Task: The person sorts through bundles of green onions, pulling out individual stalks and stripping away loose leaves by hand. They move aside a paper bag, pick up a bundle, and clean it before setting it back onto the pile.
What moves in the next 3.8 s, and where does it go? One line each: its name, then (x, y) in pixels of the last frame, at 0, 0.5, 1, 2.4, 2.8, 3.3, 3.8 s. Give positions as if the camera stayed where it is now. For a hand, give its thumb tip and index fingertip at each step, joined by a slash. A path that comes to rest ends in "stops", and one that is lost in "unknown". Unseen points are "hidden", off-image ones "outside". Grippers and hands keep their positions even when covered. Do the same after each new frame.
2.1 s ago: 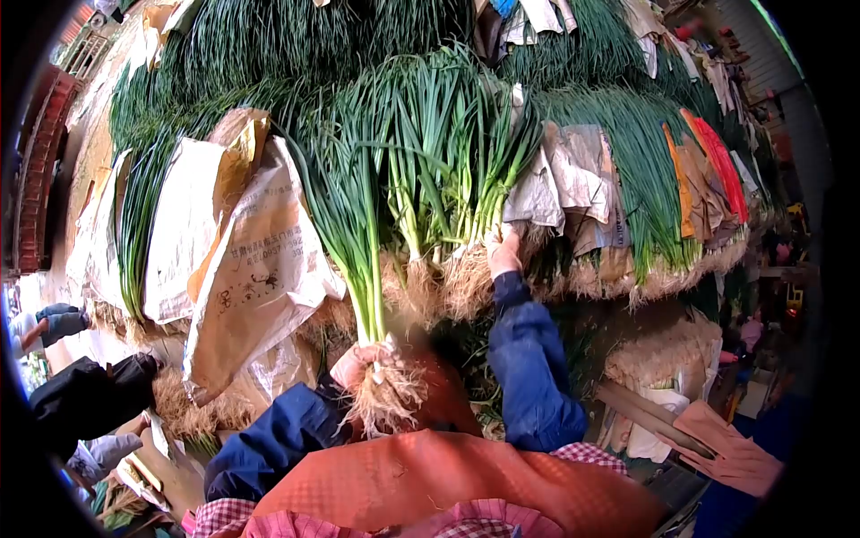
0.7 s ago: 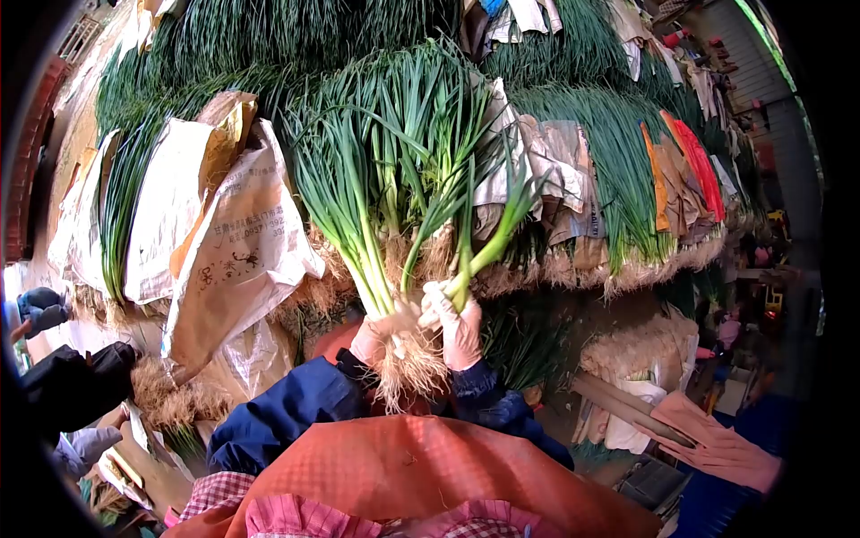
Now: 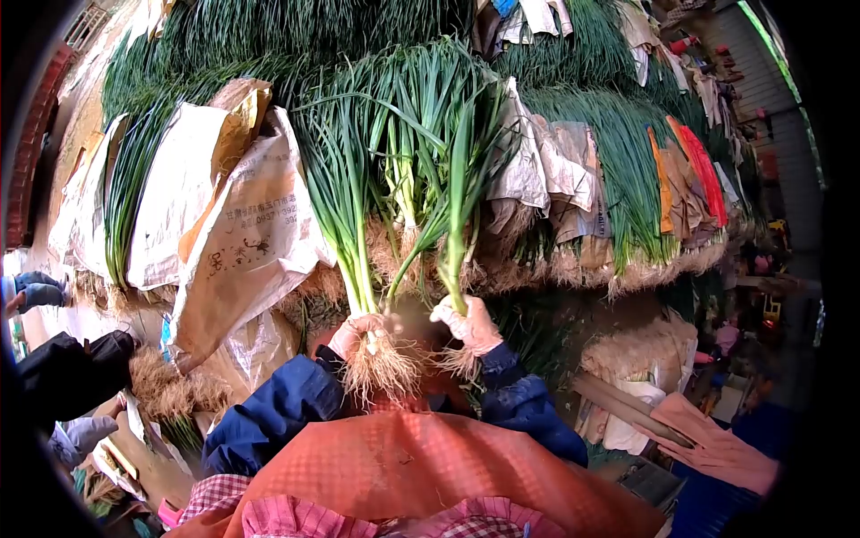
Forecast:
large bunch of green onions: (352, 242) (360, 247) (356, 244) (346, 226) (346, 227) (341, 243) (326, 232)
few green onion stalks: (457, 235) (465, 226) (480, 231) hidden hidden hidden hidden
left hand: (376, 326)/(386, 312) (399, 331)/(402, 318) (382, 319)/(399, 308) (394, 289)/(399, 284) (392, 290)/(393, 281) (379, 311)/(379, 297) (349, 328)/(372, 308)
right hand: (438, 305)/(435, 309) (437, 269)/(434, 272) (448, 275)/(436, 275) (399, 241)/(400, 244) (439, 249)/(431, 256) (404, 279)/(402, 281) (489, 347)/(495, 338)

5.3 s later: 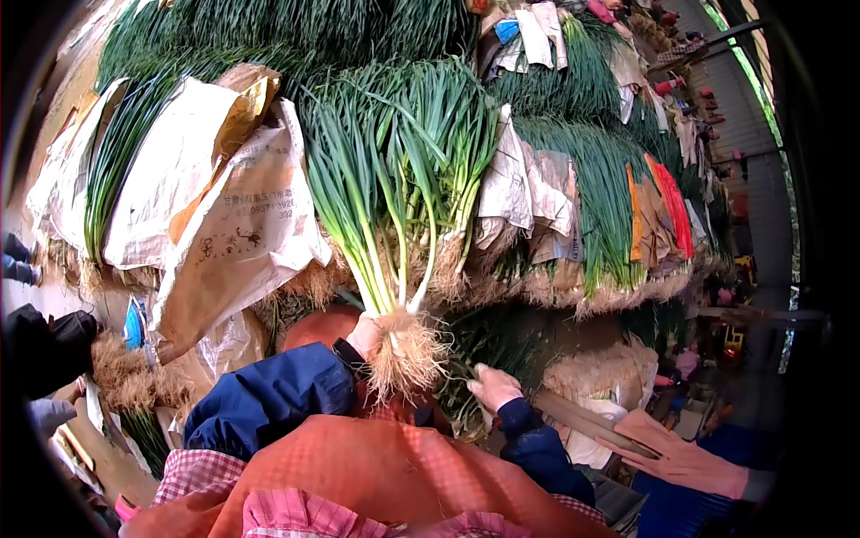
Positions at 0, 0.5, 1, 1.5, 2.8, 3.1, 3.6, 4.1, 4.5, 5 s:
large bunch of green onions: (370, 242) (362, 256) (362, 253) (378, 252) (345, 241) (353, 247) (366, 237) (387, 213) (387, 228) (378, 235)
small bunch of green onions: hidden hidden hidden hidden hidden hidden hidden (474, 172) (442, 208) (437, 216)
left hand: (406, 323)/(411, 318) (407, 329)/(407, 320) (405, 324)/(403, 314) (400, 340)/(404, 327) (369, 329)/(374, 316) (378, 326)/(385, 311) (389, 333)/(394, 321) (411, 303)/(417, 287) (420, 310)/(425, 307) (422, 313)/(424, 303)
right hand: (470, 381)/(480, 381) (406, 297)/(415, 305) (424, 330)/(424, 332) (404, 304)/(398, 306) (391, 268)/(384, 277) (405, 294)/(403, 298) (439, 313)/(446, 318) (462, 205)/(463, 203) (430, 265)/(428, 257) (431, 274)/(421, 267)

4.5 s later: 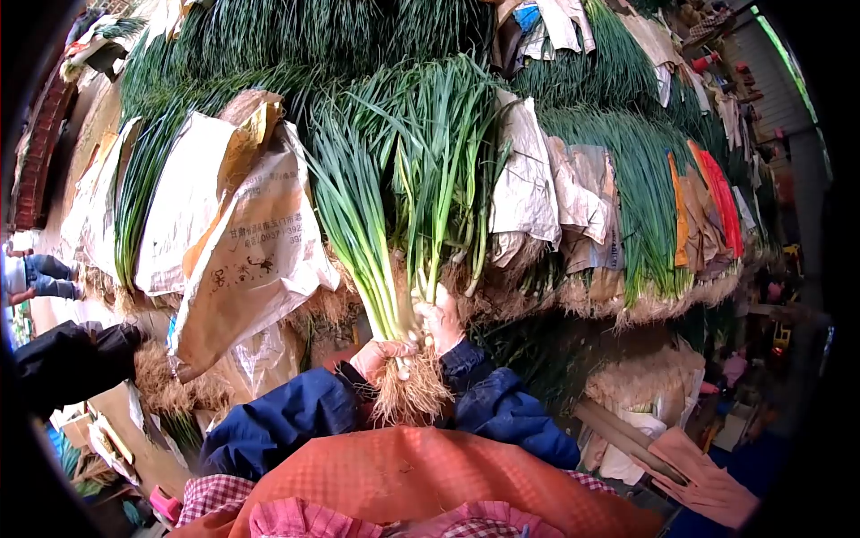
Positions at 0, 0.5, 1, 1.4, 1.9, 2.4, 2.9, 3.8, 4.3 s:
large bunch of green onions: (372, 262) (362, 271) (353, 263) (366, 273) (359, 274) (361, 271) (363, 272) (369, 286) (369, 279)
small bunch of green onions: (433, 235) (427, 245) (468, 219) (453, 242) (501, 227) (578, 338) hidden hidden hidden
left hand: (406, 348)/(415, 344) (407, 353)/(413, 340) (394, 346)/(405, 329) (404, 354)/(417, 341) (398, 359)/(411, 341) (402, 349)/(410, 337) (389, 355)/(399, 339) (403, 366)/(412, 350) (403, 354)/(413, 339)
right hand: (419, 301)/(420, 290) (420, 310)/(412, 301) (452, 253)/(458, 245) (439, 285)/(436, 282) (478, 262)/(485, 259) (543, 398)/(545, 389) (485, 284)/(487, 283) (454, 297)/(447, 302) (488, 385)/(491, 382)

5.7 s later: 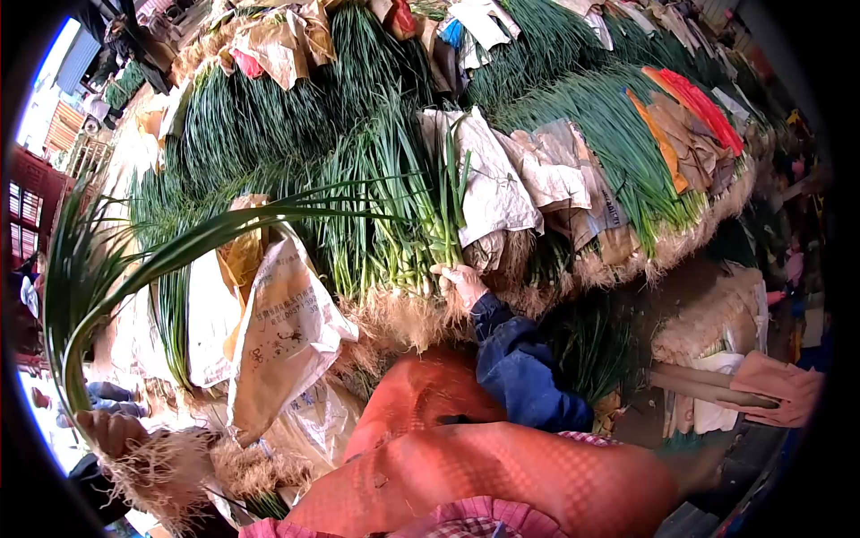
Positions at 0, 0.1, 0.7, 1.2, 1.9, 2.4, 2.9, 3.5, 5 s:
large bunch of green onions: (78, 330) (42, 330) (332, 288) (353, 315) (336, 323) (330, 314) (358, 316) (352, 306) (362, 307)
left hand: (186, 416)/(186, 389) (173, 417)/(171, 388) (361, 355)/(369, 341) (394, 373)/(403, 353) (360, 386)/(381, 367) (361, 378)/(376, 355) (400, 370)/(409, 356) (380, 361)/(396, 348) (392, 372)/(412, 357)
right hand: (448, 267)/(436, 270) (456, 273)/(446, 274) (427, 311)/(421, 318) (424, 350)/(433, 351) (444, 358)/(453, 360) (419, 291)/(426, 290) (443, 290)/(440, 290) (494, 338)/(500, 328) (407, 307)/(407, 306)

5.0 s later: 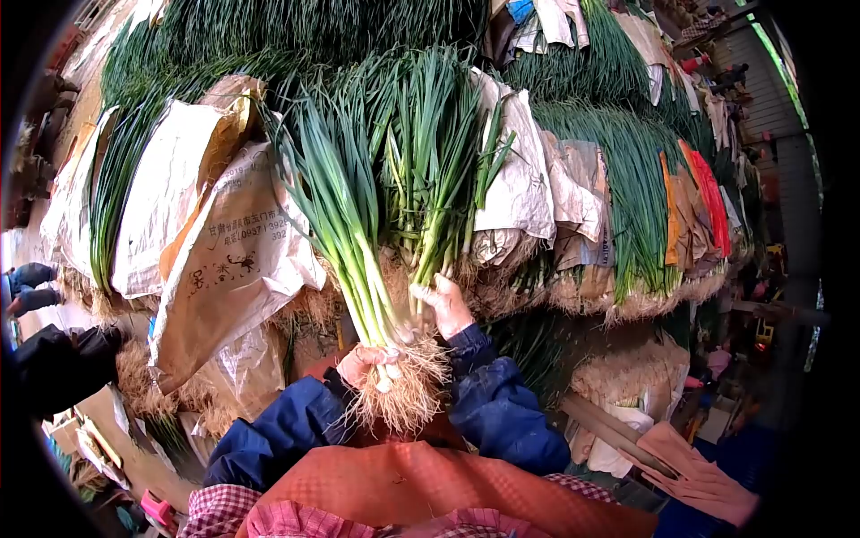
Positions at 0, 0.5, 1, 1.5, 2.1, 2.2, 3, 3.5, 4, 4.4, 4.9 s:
large bunch of green onions: (360, 269) (367, 282) (357, 290) (338, 286) (345, 290) (351, 289) (342, 280) (361, 254) (369, 273) (329, 270) (342, 278)
green onion with splayed leaves: hidden hidden hidden hidden hidden hidden hidden (470, 195) (527, 289) (525, 355) hidden
handful of thin green onions: hidden hidden hidden hidden hidden hidden hidden hidden hidden (451, 232) (431, 260)
left hand: (383, 361)/(403, 345) (379, 363)/(401, 344) (373, 374)/(397, 353) (354, 375)/(381, 352) (360, 381)/(384, 364) (362, 380)/(384, 370) (365, 366)/(387, 354) (378, 361)/(403, 341) (380, 357)/(407, 343) (342, 366)/(368, 339) (360, 371)/(379, 359)
right hand: (418, 287)/(415, 284) (449, 304)/(460, 269) (437, 278)/(438, 261) (442, 370)/(447, 327) (401, 301)/(406, 300) (412, 281)/(418, 281) (459, 265)/(469, 257) (457, 239)/(464, 232) (511, 315)/(497, 305) (447, 293)/(458, 294) (410, 310)/(406, 306)

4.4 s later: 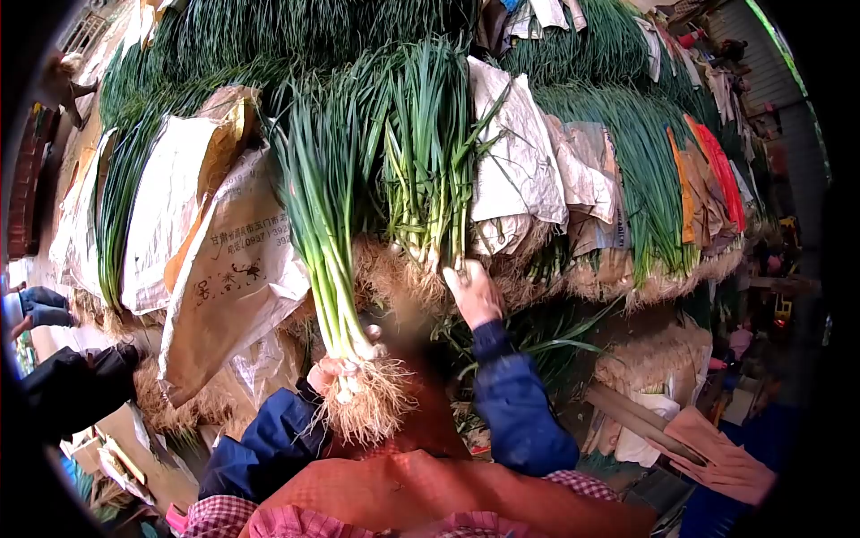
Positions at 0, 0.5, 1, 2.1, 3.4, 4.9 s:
large bunch of green onions: (329, 269) (344, 277) (325, 278) (352, 287) (334, 284) (341, 283)
handful of thin green onions: (457, 222) (435, 250) (477, 228) (448, 241) (515, 339) hidden
left hand: (348, 369)/(375, 339) (368, 374)/(389, 359) (344, 378)/(373, 353) (378, 373)/(392, 359) (358, 379)/(387, 349) (371, 373)/(394, 360)
right hand: (457, 286)/(470, 287) (417, 306)/(413, 302) (469, 265)/(466, 266) (429, 283)/(435, 281) (517, 362)/(504, 370) (447, 365)/(442, 358)

